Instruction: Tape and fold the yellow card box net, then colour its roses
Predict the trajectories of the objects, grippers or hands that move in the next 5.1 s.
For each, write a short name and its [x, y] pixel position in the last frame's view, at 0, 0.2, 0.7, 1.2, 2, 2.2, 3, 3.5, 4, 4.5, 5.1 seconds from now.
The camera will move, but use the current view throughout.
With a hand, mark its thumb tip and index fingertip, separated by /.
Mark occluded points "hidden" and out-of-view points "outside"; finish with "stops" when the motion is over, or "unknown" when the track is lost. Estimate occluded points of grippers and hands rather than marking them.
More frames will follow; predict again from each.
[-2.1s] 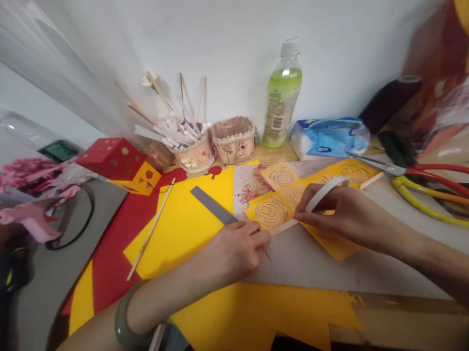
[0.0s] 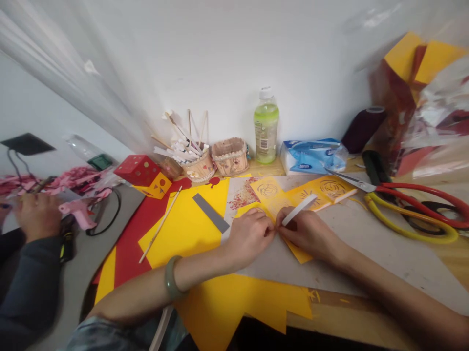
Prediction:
white tape roll: [299, 210] [301, 213] [310, 224] [321, 213] [316, 213] [313, 215] [307, 212] [298, 210] [298, 215] [297, 212] [309, 193]
yellow card box net with rose cutouts: [289, 203] [289, 203] [289, 203] [289, 203] [289, 203] [289, 203] [288, 203] [289, 203] [292, 202] [289, 206] [287, 215]
left hand: [272, 229]/[272, 236] [271, 229]/[270, 234] [272, 230]/[271, 235] [272, 225]/[276, 227] [243, 209]/[245, 208] [243, 209]/[246, 209] [254, 208]/[258, 208] [253, 213]/[255, 215] [262, 213]/[263, 210] [263, 206]/[260, 202] [238, 216]/[243, 214]
right hand: [284, 226]/[279, 230] [283, 226]/[279, 230] [285, 222]/[280, 228] [285, 210]/[283, 212] [277, 214]/[278, 211] [276, 212]/[277, 212] [271, 212]/[271, 211] [266, 218]/[261, 203] [266, 218]/[263, 202] [267, 210]/[266, 208] [270, 194]/[274, 197]

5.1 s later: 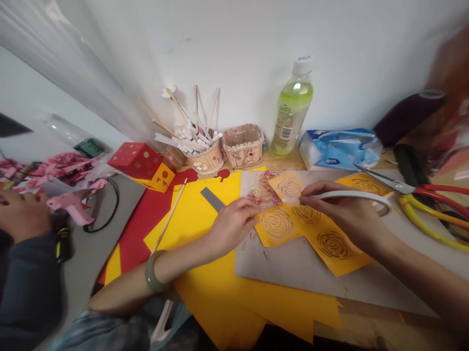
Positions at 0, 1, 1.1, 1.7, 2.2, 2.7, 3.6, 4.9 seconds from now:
white tape roll: [353, 199] [302, 197] [301, 196] [300, 197] [298, 198] [303, 202] [318, 193] [321, 197]
left hand: [256, 217]/[262, 214] [256, 224]/[257, 227] [256, 224]/[258, 226] [253, 225]/[256, 223] [249, 226]/[260, 217] [243, 227]/[261, 223] [256, 222]/[261, 217] [275, 215]/[276, 212]
right hand: [300, 196]/[303, 198] [271, 212]/[275, 214] [271, 212]/[275, 214] [270, 210]/[274, 213] [271, 212]/[273, 215] [277, 214]/[274, 215] [281, 201]/[287, 206] [291, 203]/[288, 208]

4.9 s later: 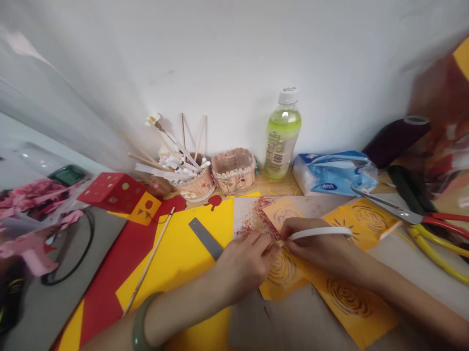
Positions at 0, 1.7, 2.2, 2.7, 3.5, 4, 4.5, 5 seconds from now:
white tape roll: [321, 232] hidden outside [232, 142] [230, 168] [231, 169] stops
yellow card box net with rose cutouts: [326, 255] [326, 255] [326, 255] [326, 255] [326, 255] [326, 255] [314, 251] [321, 253]
right hand: [288, 239]/[286, 245] outside/[443, 316] unknown

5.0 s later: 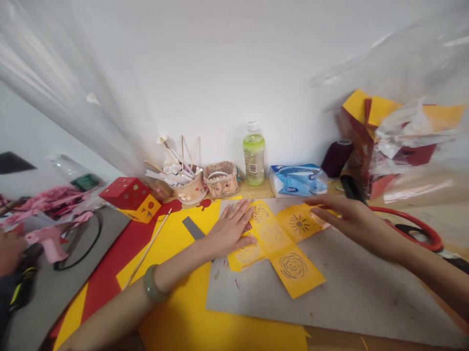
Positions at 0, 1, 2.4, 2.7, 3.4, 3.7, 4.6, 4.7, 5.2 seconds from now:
yellow card box net with rose cutouts: [278, 234] [266, 239] [258, 240] [261, 238] [262, 237] [264, 220] [248, 233] [247, 232] [251, 229]
right hand: [313, 208]/[301, 202] [294, 254]/[281, 222] [296, 238]/[291, 242] [299, 239]/[292, 242] [308, 237]/[295, 234] [327, 222]/[323, 217] [288, 195]/[290, 203] [285, 196]/[288, 203] [295, 187]/[295, 199]

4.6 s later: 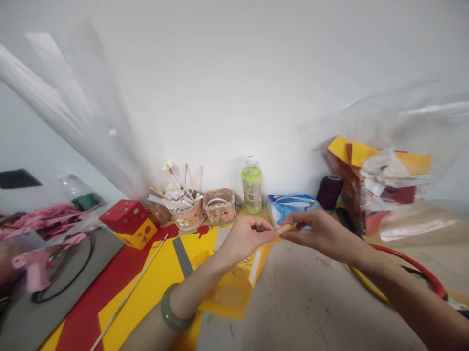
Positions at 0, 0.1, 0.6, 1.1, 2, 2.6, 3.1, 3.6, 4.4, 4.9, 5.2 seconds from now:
yellow card box net with rose cutouts: [242, 268] [241, 267] [246, 264] [244, 257] [271, 216] [248, 264] [258, 265] [267, 265] [241, 253] [241, 254] [243, 257]
left hand: [277, 233]/[277, 237] [277, 232]/[277, 234] [274, 244]/[285, 234] [276, 233]/[270, 231] [271, 217]/[265, 192] [233, 192]/[266, 199] [234, 193]/[254, 200] [231, 198]/[260, 209] [211, 186]/[237, 187] [215, 186]/[241, 189] [221, 189]/[246, 194]
right hand: [281, 230]/[284, 238] [278, 230]/[281, 237] [287, 222]/[288, 234] [286, 215]/[283, 213] [278, 233]/[295, 248] [288, 206]/[284, 201] [254, 248]/[264, 247] [255, 238]/[260, 255] [274, 244]/[266, 242] [275, 247]/[267, 246] [277, 246]/[267, 243]

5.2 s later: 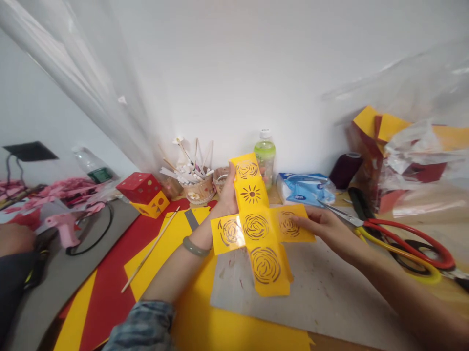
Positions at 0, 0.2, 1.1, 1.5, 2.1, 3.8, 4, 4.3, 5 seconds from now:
white tape roll: [222, 178] [222, 178] [222, 178] [222, 178] [222, 178] [222, 178] [222, 178] [239, 178] [312, 216]
yellow card box net with rose cutouts: [256, 225] [259, 225] [288, 238] [292, 237] [291, 236] [281, 244] [277, 234] [271, 220] [272, 216]
left hand: [235, 162]/[261, 167] [241, 165]/[263, 175] [280, 223]/[284, 194] [302, 250]/[307, 203] [292, 241]/[301, 200] [233, 165]/[237, 163] [229, 171]/[236, 165] [231, 184]/[237, 173] [312, 222]/[317, 216]
right hand: [291, 217]/[280, 215] [293, 213]/[280, 212] [298, 207]/[293, 214] [304, 201]/[298, 196] [356, 259]/[329, 249] [337, 303]/[325, 311] unknown

